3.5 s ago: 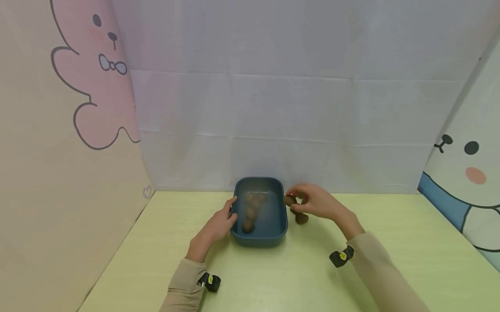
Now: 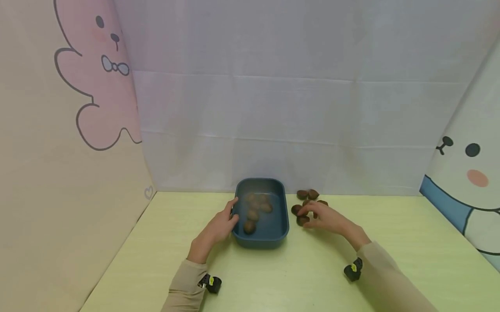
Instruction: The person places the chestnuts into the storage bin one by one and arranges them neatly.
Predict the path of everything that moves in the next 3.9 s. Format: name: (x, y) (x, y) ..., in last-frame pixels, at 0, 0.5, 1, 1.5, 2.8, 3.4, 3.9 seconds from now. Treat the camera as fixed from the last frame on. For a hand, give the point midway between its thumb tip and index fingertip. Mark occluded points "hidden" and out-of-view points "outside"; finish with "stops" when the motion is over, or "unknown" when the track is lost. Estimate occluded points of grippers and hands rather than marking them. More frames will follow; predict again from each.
brown chestnut: (302, 220) (303, 220) (305, 214) (295, 200) (265, 208) (266, 219) (266, 219)
right hand: (300, 221) (302, 221) (303, 215) (293, 202) (262, 211) (268, 206) (280, 201)

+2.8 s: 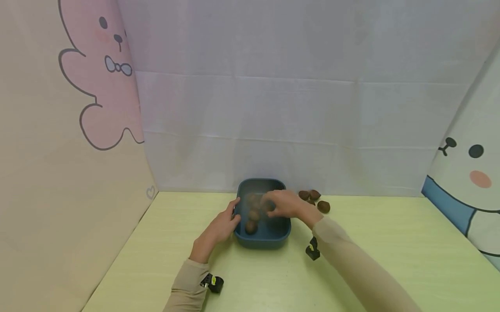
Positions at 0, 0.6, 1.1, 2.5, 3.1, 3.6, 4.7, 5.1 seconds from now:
brown chestnut: (298, 211) (298, 211) (298, 211) (299, 210) (298, 204) (294, 200) (266, 216) (264, 223)
right hand: (264, 212) (270, 206) (282, 202) (298, 210) (298, 205) (292, 202) (262, 222) (261, 226)

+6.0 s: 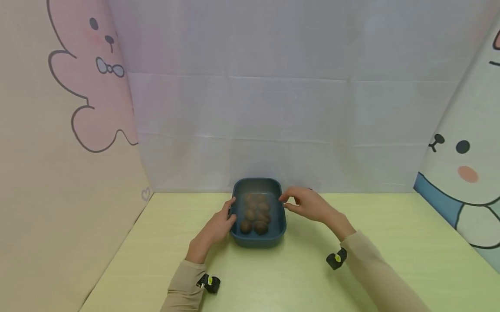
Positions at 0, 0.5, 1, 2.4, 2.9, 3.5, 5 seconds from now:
brown chestnut: (318, 204) (318, 204) (318, 204) (308, 193) (288, 189) (272, 191) (273, 201)
right hand: (281, 204) (299, 202) (312, 203) (302, 196) (286, 191) (269, 192) (297, 195)

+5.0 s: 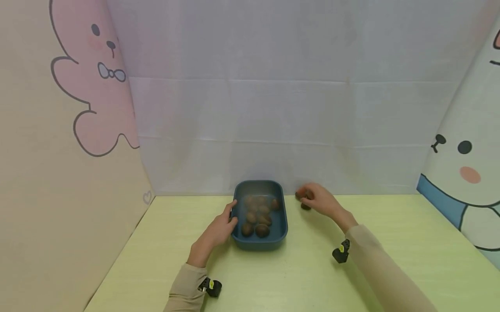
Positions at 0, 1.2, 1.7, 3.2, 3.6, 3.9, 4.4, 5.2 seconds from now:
brown chestnut: (305, 206) (306, 204) (296, 195) (275, 208) stops
right hand: (298, 197) (305, 205) (295, 196) (273, 202) (284, 194) (294, 191) (296, 195) (298, 198)

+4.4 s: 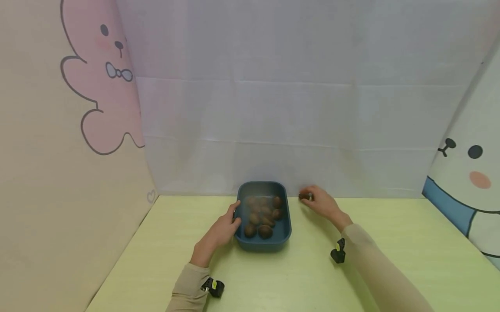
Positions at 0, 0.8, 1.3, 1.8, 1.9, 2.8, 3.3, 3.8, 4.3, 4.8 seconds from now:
brown chestnut: (304, 196) (304, 198) (300, 195) (281, 202) (281, 205) (279, 226) stops
right hand: (300, 197) (301, 200) (297, 195) (281, 204) (279, 206) (281, 207) (294, 197) (315, 190) (314, 196) (313, 195)

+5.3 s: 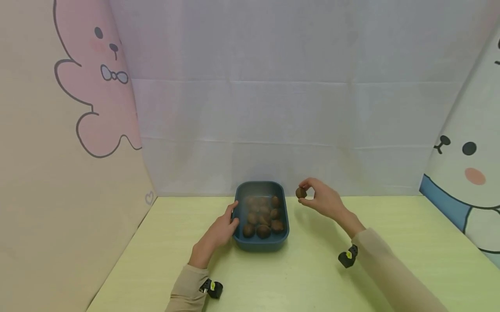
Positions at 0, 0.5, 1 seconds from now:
brown chestnut: (301, 192) (281, 206) (271, 222)
right hand: (299, 194) (280, 209) (270, 225)

